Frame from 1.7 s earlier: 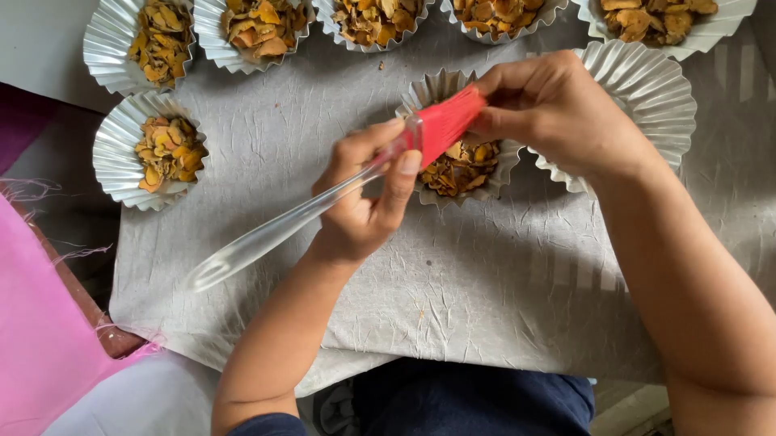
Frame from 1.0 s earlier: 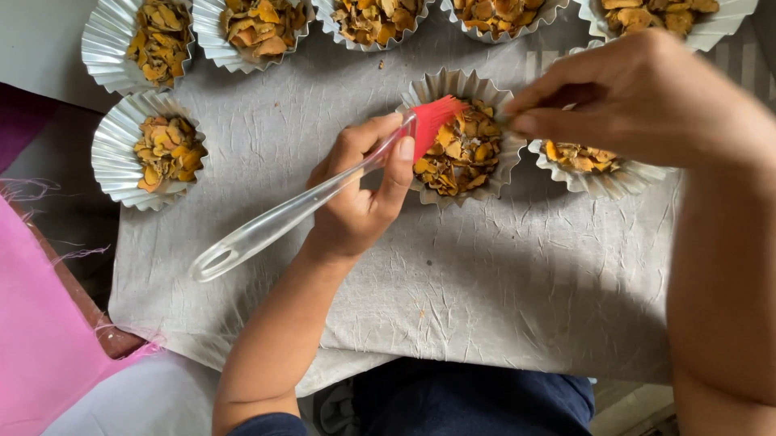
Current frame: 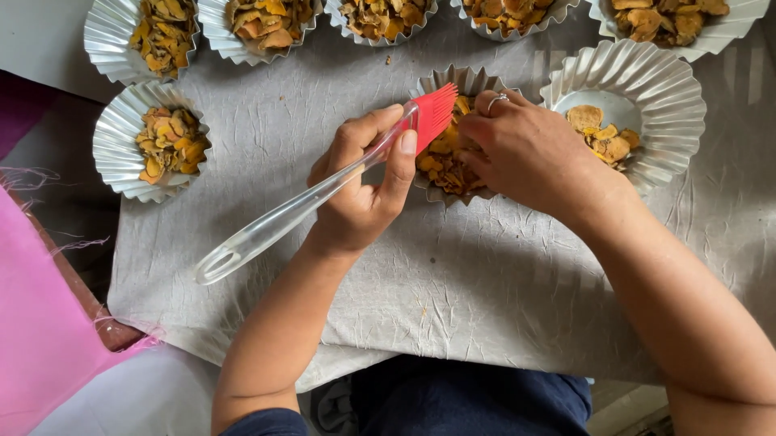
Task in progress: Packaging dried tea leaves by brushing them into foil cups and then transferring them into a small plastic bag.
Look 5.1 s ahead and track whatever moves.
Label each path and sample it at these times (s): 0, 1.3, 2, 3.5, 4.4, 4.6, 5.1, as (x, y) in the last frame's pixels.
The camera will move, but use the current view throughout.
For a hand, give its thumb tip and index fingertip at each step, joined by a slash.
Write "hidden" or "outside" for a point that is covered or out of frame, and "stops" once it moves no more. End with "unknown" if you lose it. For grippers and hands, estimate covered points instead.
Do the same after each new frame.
red silicone brush with clear handle: (333, 184) (346, 192) (336, 194) (344, 189) (336, 192) (351, 203) (363, 190)
left hand: (409, 142)/(394, 114) (412, 148)/(401, 118) (408, 146)/(393, 115) (416, 147)/(402, 117) (409, 146)/(395, 116) (424, 167)/(421, 138) (425, 156)/(419, 126)
right hand: (461, 153)/(469, 139) (608, 136)/(614, 139) (459, 143)/(474, 155) (569, 108)/(575, 82) (495, 122)/(477, 104) (488, 124)/(479, 102) (494, 115)/(503, 87)

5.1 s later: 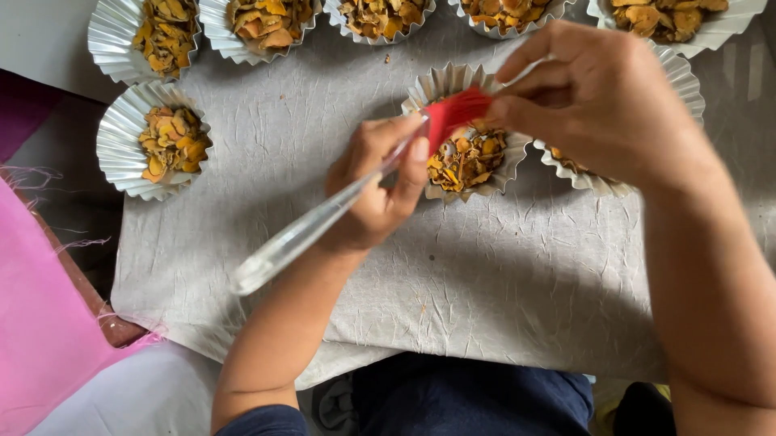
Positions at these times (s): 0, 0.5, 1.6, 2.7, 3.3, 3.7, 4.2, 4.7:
red silicone brush with clear handle: (360, 188) (330, 181) (326, 175) (334, 178) (361, 202) (347, 184) (340, 181) (357, 190)
left hand: (422, 154)/(416, 124) (396, 135)/(382, 105) (398, 140)/(384, 108) (406, 138)/(395, 108) (425, 166)/(423, 139) (417, 145)/(409, 113) (408, 132)/(400, 107) (415, 152)/(407, 125)
right hand: (490, 113)/(499, 85) (583, 91)/(578, 79) (481, 110)/(475, 100) (460, 142)/(467, 143) (477, 134)/(461, 115) (632, 123)/(634, 119) (460, 147)/(463, 136) (476, 122)/(468, 111)

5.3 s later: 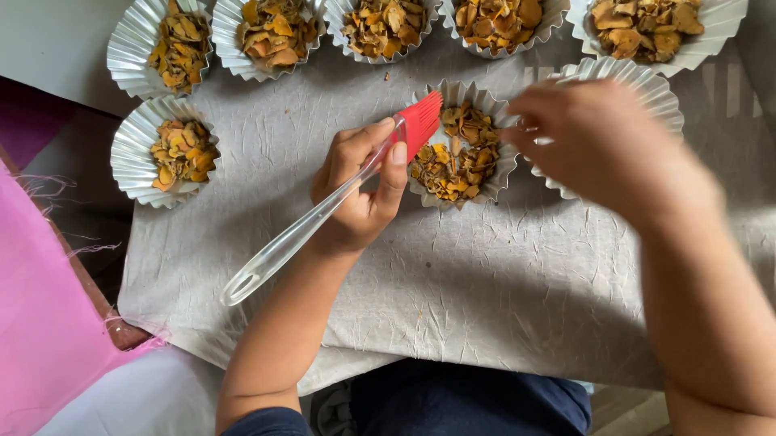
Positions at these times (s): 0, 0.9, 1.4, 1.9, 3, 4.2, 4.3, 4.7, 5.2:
red silicone brush with clear handle: (339, 196) (358, 199) (339, 198) (347, 199) (342, 202) (331, 199) (330, 201) (336, 198) (338, 206)
left hand: (400, 154)/(384, 128) (417, 170)/(414, 142) (401, 160)/(390, 133) (406, 154)/(396, 130) (406, 167)/(395, 139) (394, 162)/(378, 134) (394, 163)/(378, 135) (396, 160)/(385, 134) (397, 174)/(383, 144)
right hand: (505, 132)/(500, 115) (472, 140)/(466, 128) (557, 118)/(570, 112) (457, 171)/(475, 162) (462, 137)/(462, 132) (577, 100)/(581, 100) (518, 126)/(517, 124) (454, 180)/(449, 171) (456, 144)/(449, 132)

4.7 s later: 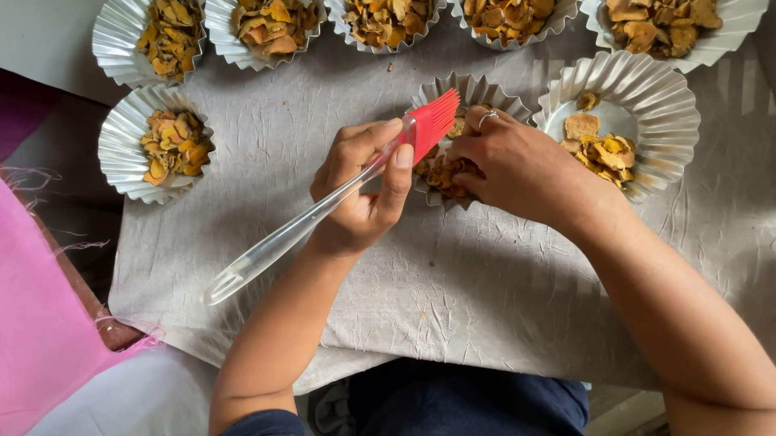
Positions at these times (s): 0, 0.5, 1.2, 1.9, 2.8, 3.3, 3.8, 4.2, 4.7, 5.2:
red silicone brush with clear handle: (339, 195) (342, 204) (347, 188) (343, 183) (341, 183) (368, 194) (339, 177) (337, 176) (338, 185) (371, 186)
left hand: (403, 156)/(393, 128) (404, 171)/(390, 139) (417, 154)/(407, 123) (411, 144)/(401, 115) (414, 150)/(403, 119) (433, 170)/(428, 138) (412, 146)/(399, 116) (406, 140)/(396, 113) (410, 157)/(399, 126) (432, 163)/(430, 137)
right hand: (459, 176)/(454, 167) (466, 140)/(458, 127) (577, 135)/(582, 113) (444, 192)/(459, 166) (492, 138)/(489, 128) (488, 126)/(473, 110) (574, 107)/(569, 99) (464, 165)/(457, 130) (473, 138)/(471, 126) (501, 136)/(495, 128)

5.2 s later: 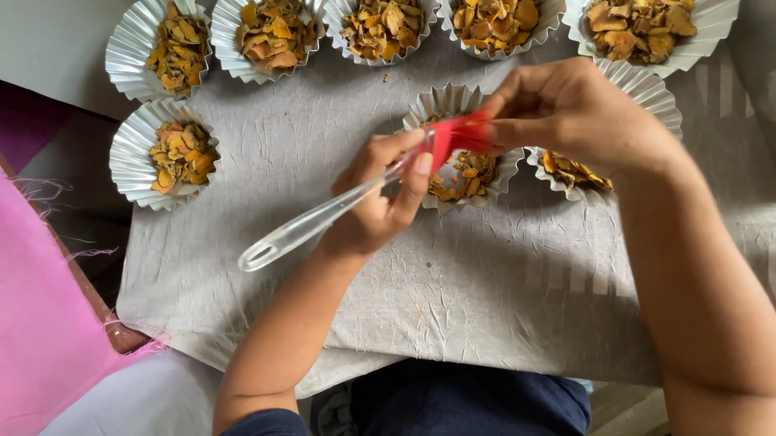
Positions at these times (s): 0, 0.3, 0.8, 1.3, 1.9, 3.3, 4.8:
red silicone brush with clear handle: (366, 189) (347, 185) (347, 190) (344, 193) (344, 195) (338, 183) (333, 185)
left hand: (424, 166)/(422, 142) (412, 154)/(404, 125) (412, 148)/(405, 126) (408, 159)/(401, 135) (411, 167)/(406, 143) (400, 162)/(392, 134) (394, 149)/(382, 124)
right hand: (488, 140)/(483, 133) (589, 148)/(595, 150) (481, 165)/(482, 165) (471, 149)/(465, 136) (488, 133)/(481, 125) (472, 131)/(474, 121) (446, 192)/(431, 156)

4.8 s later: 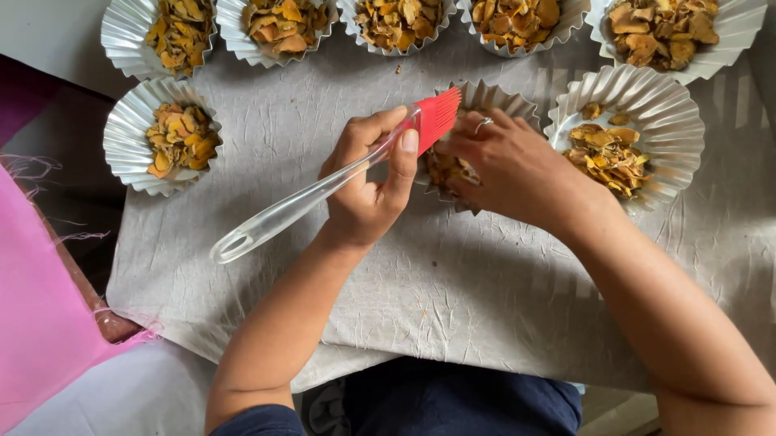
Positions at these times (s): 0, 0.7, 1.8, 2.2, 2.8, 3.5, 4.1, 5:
red silicone brush with clear handle: (344, 176) (378, 188) (360, 162) (361, 152) (363, 151) (338, 168) (373, 166) (359, 149)
left hand: (411, 141)/(399, 115) (442, 171)/(438, 143) (426, 140)/(419, 112) (425, 127)/(419, 106) (429, 127)/(420, 106) (409, 144)/(402, 115) (442, 157)/(441, 132) (416, 127)/(411, 98)
right hand: (455, 188)/(441, 151) (501, 136)/(490, 122) (534, 150)/(525, 137) (478, 170)/(489, 173) (460, 184)/(467, 138) (477, 138)/(469, 126) (504, 108)/(498, 102) (441, 179)/(438, 122)

